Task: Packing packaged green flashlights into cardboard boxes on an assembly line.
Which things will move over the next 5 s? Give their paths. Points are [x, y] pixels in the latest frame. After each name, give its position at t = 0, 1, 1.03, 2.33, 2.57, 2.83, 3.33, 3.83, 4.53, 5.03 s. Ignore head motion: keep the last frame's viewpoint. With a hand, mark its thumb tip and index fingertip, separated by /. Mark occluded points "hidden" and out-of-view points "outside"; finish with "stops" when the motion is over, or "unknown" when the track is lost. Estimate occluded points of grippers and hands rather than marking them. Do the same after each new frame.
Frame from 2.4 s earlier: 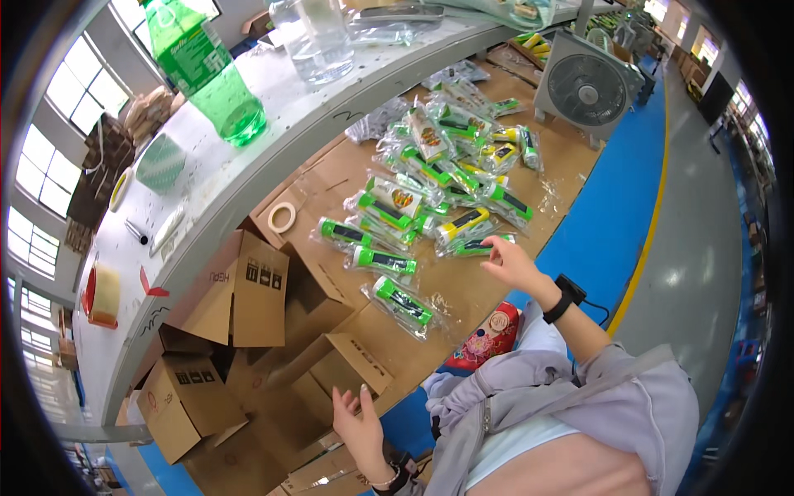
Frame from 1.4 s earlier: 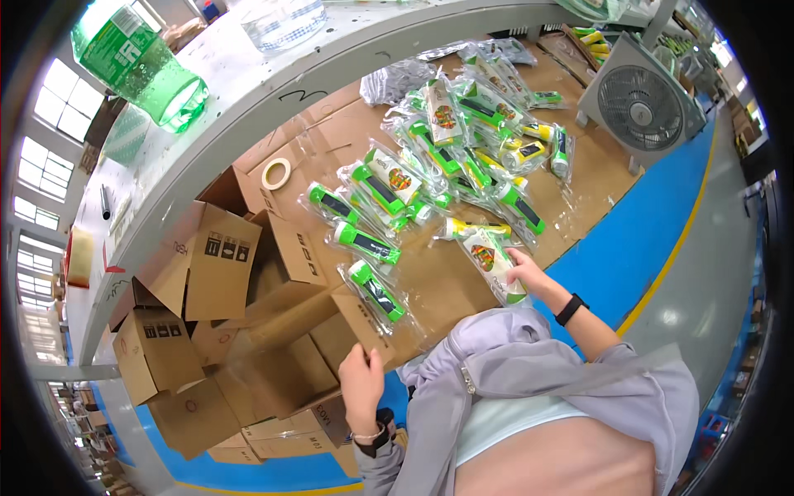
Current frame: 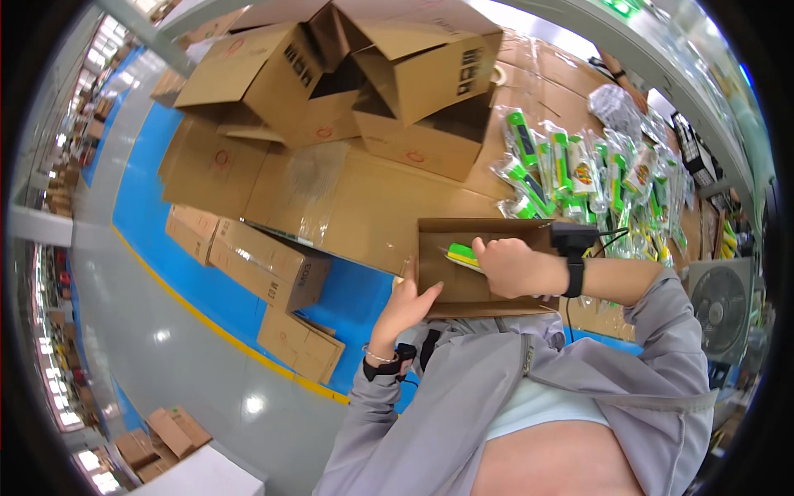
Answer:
open cardboard box: [484, 267] [491, 263] [490, 263] [489, 264] [488, 263] [488, 262] [487, 265] [484, 269] [394, 260] [435, 246]
bagged green flashlight: [469, 258] [438, 244] [438, 244] [463, 270] [453, 288] [447, 288] [437, 263] [437, 270] [495, 264] [495, 264]
bagged green flashlight: [521, 208] [521, 208] [521, 208] [521, 208] [521, 208] [521, 208] [521, 208] [521, 208] [521, 208] [533, 223]
left hand: [430, 279]/[408, 251] [426, 282]/[417, 263] [426, 283]/[418, 264] [426, 288]/[413, 264] [426, 286]/[414, 262] [427, 286]/[419, 270] [429, 276]/[424, 268] [426, 278]/[422, 274] [327, 260]/[329, 260] [369, 256]/[365, 257]
right hand: [493, 276]/[489, 249] [439, 240]/[426, 258] [439, 238]/[426, 256] [450, 247]/[442, 261] [448, 273]/[461, 278] [425, 272]/[433, 284] [425, 270]/[442, 263] [429, 287]/[438, 273] [533, 262]/[543, 234] [530, 243]/[532, 221]

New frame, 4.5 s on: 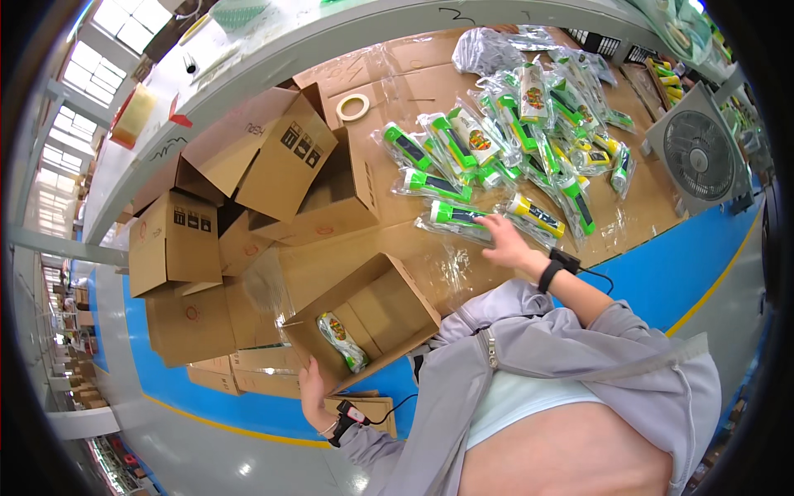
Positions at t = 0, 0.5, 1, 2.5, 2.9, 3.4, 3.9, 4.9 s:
open cardboard box: [363, 322] [387, 292] [462, 262] [492, 245] [438, 266] [399, 280] [414, 268] [478, 240]
bagged green flashlight: [458, 218] [452, 221] [570, 198] [462, 256] [454, 273] stops
bagged yellow flashlight: [536, 216] [536, 216] [536, 216] [536, 216] [536, 216] [535, 214] [544, 227] [485, 252]
left hand: [308, 355]/[312, 352] [336, 335]/[338, 334] [401, 292]/[398, 287] [446, 281]/[432, 264] [378, 297]/[374, 298] [342, 312]/[339, 313] [357, 299]/[353, 303] [419, 264]/[411, 253]
right hand: [485, 249]/[478, 218] [475, 232]/[464, 212] [547, 231]/[549, 206] [464, 277]/[465, 268] [495, 217]/[481, 209] [525, 235]/[545, 211] [547, 220]/[529, 216] [495, 245]/[476, 248]

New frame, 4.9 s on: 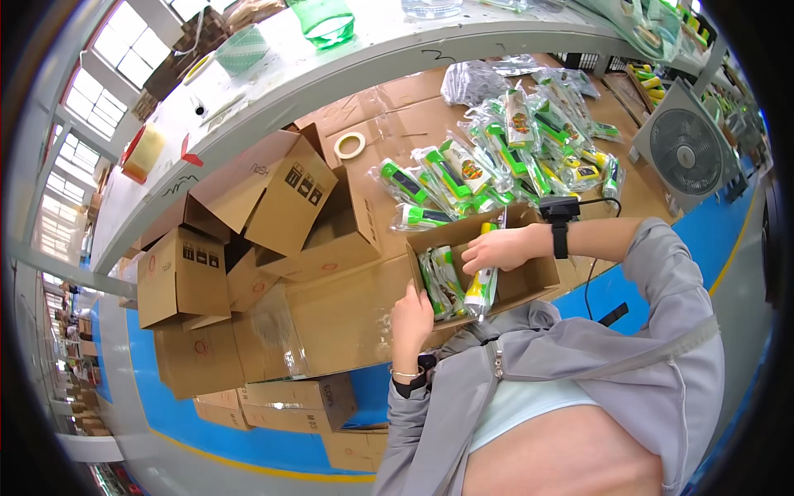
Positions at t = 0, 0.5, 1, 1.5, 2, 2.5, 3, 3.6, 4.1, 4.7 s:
open cardboard box: [478, 264] [477, 260] [478, 263] [474, 261] [436, 287] [401, 302] stops
bagged yellow flashlight: [483, 273] [469, 267] [470, 268] [472, 273] [422, 303] stops
bagged green flashlight: [574, 220] [574, 220] [574, 220] [574, 220] [574, 220] [566, 219] [538, 245] [529, 252] [520, 256] [469, 276]
left hand: [423, 292]/[414, 282] [429, 290]/[419, 286] [426, 293]/[417, 282] [424, 293]/[412, 284] [380, 318]/[374, 314] [349, 334]/[342, 332] [349, 334]/[343, 333] [349, 337]/[342, 336] [351, 333]/[346, 335] [456, 307]/[448, 285]
right hand: [494, 267]/[476, 272] [470, 274]/[461, 280] [464, 268]/[491, 266] [457, 282]/[475, 272] [531, 193]/[531, 185] [567, 241]/[580, 227] [536, 245]/[535, 253] [531, 254]/[518, 261] [519, 264]/[507, 269] [472, 290]/[463, 292]

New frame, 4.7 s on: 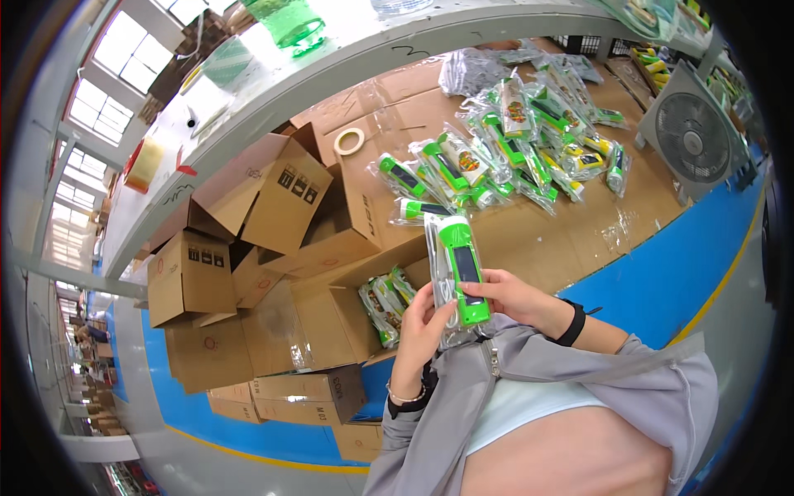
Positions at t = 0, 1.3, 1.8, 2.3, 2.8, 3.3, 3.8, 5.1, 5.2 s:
open cardboard box: [397, 298] [397, 298] [397, 298] [420, 294] [432, 287] [456, 288] [460, 296] [464, 287] [463, 286]
bagged green flashlight: [460, 272] [457, 283] [474, 252] [447, 282] [452, 277] [479, 272] [480, 285] [495, 271] [495, 271]
left hand: [449, 302]/[442, 280] [453, 339]/[427, 294] [486, 340]/[493, 305] [373, 334]/[362, 329] [402, 340]/[391, 333] [428, 344]/[417, 336] [426, 346]/[415, 337] [402, 333]/[397, 323] [402, 333]/[398, 321]
right hand: [464, 285]/[457, 286] [465, 301]/[443, 299] [466, 257]/[449, 247] [427, 289]/[442, 288] [447, 279]/[449, 275] [484, 274]/[479, 271] [484, 300]/[485, 291] [552, 165]/[551, 159] [545, 160]/[545, 155]

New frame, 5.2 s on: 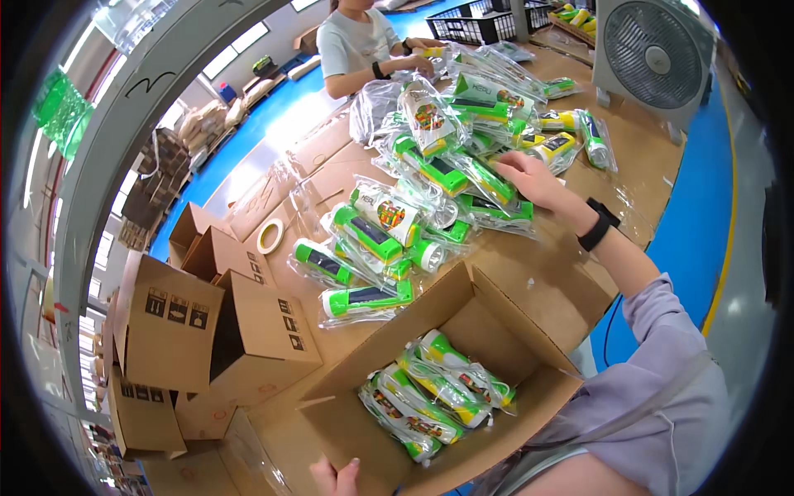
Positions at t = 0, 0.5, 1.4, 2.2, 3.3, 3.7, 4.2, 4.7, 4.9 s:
open cardboard box: [438, 382] [418, 377] [445, 374] [444, 368] [436, 367] [435, 360] [440, 353] [449, 348] [442, 355]
bagged green flashlight: [483, 177] [487, 190] [582, 235] [512, 336] [527, 301] [501, 303] [485, 305] [490, 318] [490, 318]
left hand: [362, 465]/[354, 450] [341, 458]/[339, 443] [361, 443]/[360, 434] [376, 432]/[373, 416] [364, 437]/[372, 428] [363, 439]/[372, 431] [354, 439]/[359, 424] [353, 441]/[346, 420] [361, 437]/[351, 420]
right hand: [497, 165]/[497, 160] [508, 223]/[497, 191] [580, 246]/[570, 222] [531, 359]/[519, 362] [536, 341]/[551, 306] [523, 340]/[510, 306] [506, 346]/[512, 329] [483, 109]/[469, 84] [514, 172]/[508, 137]

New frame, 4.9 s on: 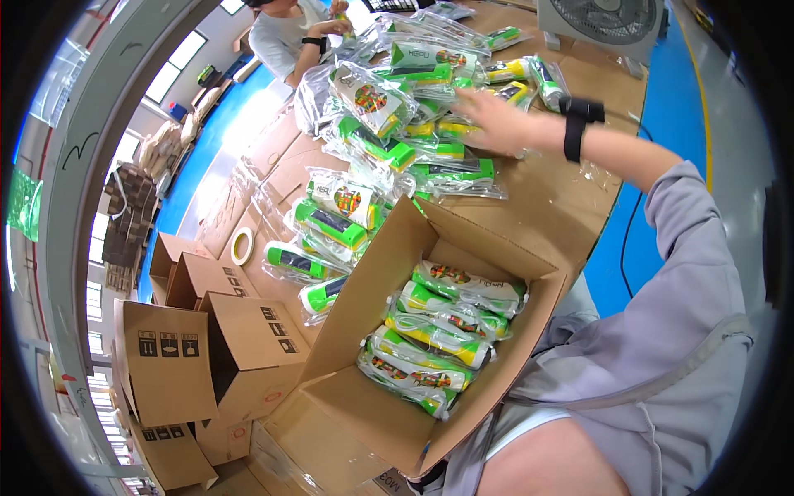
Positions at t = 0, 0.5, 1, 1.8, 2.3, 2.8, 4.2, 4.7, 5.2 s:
open cardboard box: [432, 332] [428, 341] [433, 337] [444, 318] [433, 329] [404, 364] [405, 349] stops
bagged green flashlight: [454, 172] [448, 178] [493, 207] [503, 159] [517, 177] [417, 308] [479, 260] [426, 270] [456, 248]
left hand: [371, 429]/[359, 413] [380, 424]/[366, 413] [384, 424]/[368, 413] [394, 428]/[379, 412] [366, 442]/[342, 400] [415, 475]/[398, 435] [391, 440]/[390, 439] [399, 436]/[396, 439] [401, 441]/[398, 444]
right hand: [467, 136]/[455, 101] [481, 205]/[467, 162] [538, 225]/[549, 223] [501, 173]/[493, 140] [541, 159]/[519, 41] [439, 294]/[409, 242] [531, 284]/[539, 253] [491, 276]/[481, 240] [516, 260]/[531, 246]

